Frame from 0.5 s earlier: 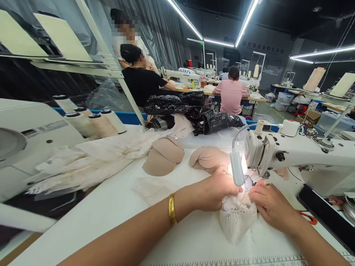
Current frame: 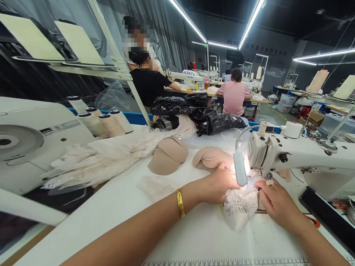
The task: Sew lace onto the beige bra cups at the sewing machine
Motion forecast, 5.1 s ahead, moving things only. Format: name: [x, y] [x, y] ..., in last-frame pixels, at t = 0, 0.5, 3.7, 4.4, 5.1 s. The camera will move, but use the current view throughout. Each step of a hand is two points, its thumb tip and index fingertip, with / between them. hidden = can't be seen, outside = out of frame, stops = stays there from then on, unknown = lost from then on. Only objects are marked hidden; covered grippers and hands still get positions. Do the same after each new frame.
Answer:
beige bra cup covered with white lace: [241, 205] [241, 203] [241, 188] [241, 186] [240, 185]
right hand: [264, 191]/[256, 191] [265, 188]/[258, 190] [260, 185]/[258, 188] [260, 187]/[256, 186] [255, 201]/[249, 207]

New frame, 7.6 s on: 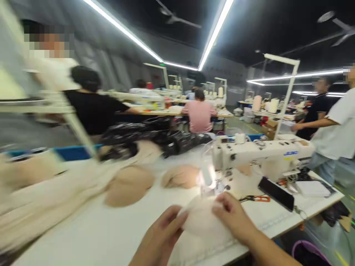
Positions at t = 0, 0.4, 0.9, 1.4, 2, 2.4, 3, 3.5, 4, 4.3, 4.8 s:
sheer white lace piece: [202, 219] [194, 234] [189, 232] [190, 225] [186, 240] [185, 256] [192, 223] [204, 216] [210, 214] [209, 216] [212, 211]
beige foam bra cup: [135, 181] [135, 181] [136, 173] [137, 164] [188, 215] [191, 234] [189, 220] [203, 213] [209, 209] [209, 208] [213, 205]
left hand: [190, 210]/[188, 219] [183, 221]/[170, 238] [148, 184]/[151, 173] [150, 162]/[146, 165] [179, 218]/[174, 219] [200, 247]/[211, 219] [190, 221]/[176, 221] [203, 227]/[195, 225] [211, 229]/[204, 222] [205, 219]/[200, 219] [208, 218]/[208, 216]
right hand: [207, 211]/[213, 211] [210, 210]/[213, 220] [207, 205]/[210, 217] [206, 204]/[208, 217] [204, 204]/[207, 210] [201, 228]/[204, 234] [207, 208]/[204, 211] unknown

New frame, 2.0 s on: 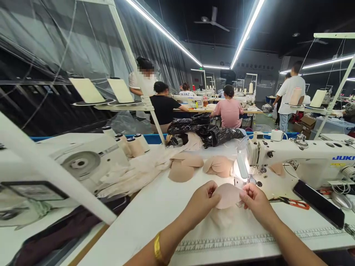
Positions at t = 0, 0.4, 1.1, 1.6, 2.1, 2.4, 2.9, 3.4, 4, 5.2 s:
sheer white lace piece: [225, 216] [227, 229] [231, 204] [238, 201] [243, 201] [243, 203] [245, 198] [247, 198] [243, 196] [235, 180]
beige foam bra cup: [227, 196] [233, 212] [231, 200] [239, 198] [244, 197] [244, 198] [247, 196] [249, 196] [247, 193] [240, 180]
left hand: [220, 196]/[216, 196] [240, 227]/[247, 205] [229, 202]/[219, 198] [237, 210]/[231, 206] [244, 214]/[238, 206] [239, 204]/[235, 202] [242, 204]/[242, 202] [242, 204]/[241, 202] [245, 196]/[240, 199] [246, 186]/[243, 187]
right hand: [240, 191]/[241, 196] [239, 210]/[241, 217] [243, 195]/[240, 196] unknown

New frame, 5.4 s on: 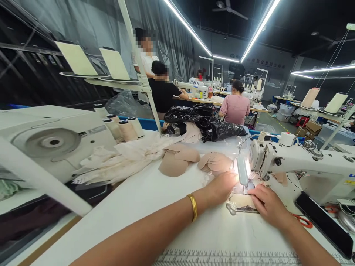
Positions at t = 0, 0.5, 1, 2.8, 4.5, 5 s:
sheer white lace piece: [227, 180] [226, 226] [236, 245] [240, 224] [244, 209] [248, 205]
beige foam bra cup: [233, 180] [230, 217] [232, 241] [242, 211] [242, 202] [246, 199]
left hand: [239, 188]/[241, 191] [221, 222]/[226, 219] [225, 220]/[230, 216] [232, 220]/[232, 224] [235, 196]/[236, 202] unknown
right hand: [253, 197]/[247, 197] [240, 225]/[243, 203] [248, 244]/[255, 213] [256, 198]/[247, 203] [255, 205]/[247, 211] [262, 197]/[253, 197]

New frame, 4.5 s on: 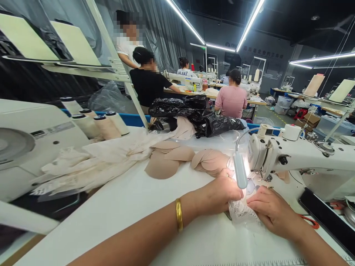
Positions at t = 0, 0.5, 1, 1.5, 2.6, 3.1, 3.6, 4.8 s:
sheer white lace piece: [244, 211] [248, 205] [249, 199] [243, 191] [241, 186] [242, 186] [243, 186] [238, 180]
beige foam bra cup: [242, 203] [246, 199] [246, 193] [242, 186] [242, 187] [243, 187] [244, 188] [239, 181]
right hand: [256, 206]/[247, 213] [264, 196]/[254, 196] [264, 190]/[256, 193] [256, 211]/[241, 199] [256, 193]/[249, 186] [258, 195]/[250, 188] [260, 189]/[255, 185] [256, 200]/[249, 203]

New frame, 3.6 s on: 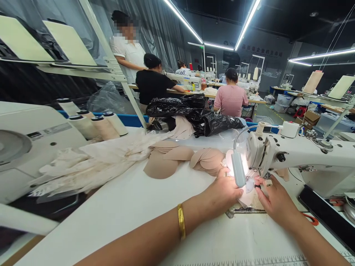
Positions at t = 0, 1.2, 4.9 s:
sheer white lace piece: [242, 185] [237, 178] hidden
beige foam bra cup: [243, 186] [238, 180] hidden
left hand: [237, 191]/[234, 198] [238, 196]/[232, 204] [84, 135]/[96, 135]
right hand: [259, 187]/[254, 183] [256, 198]/[248, 201] unknown

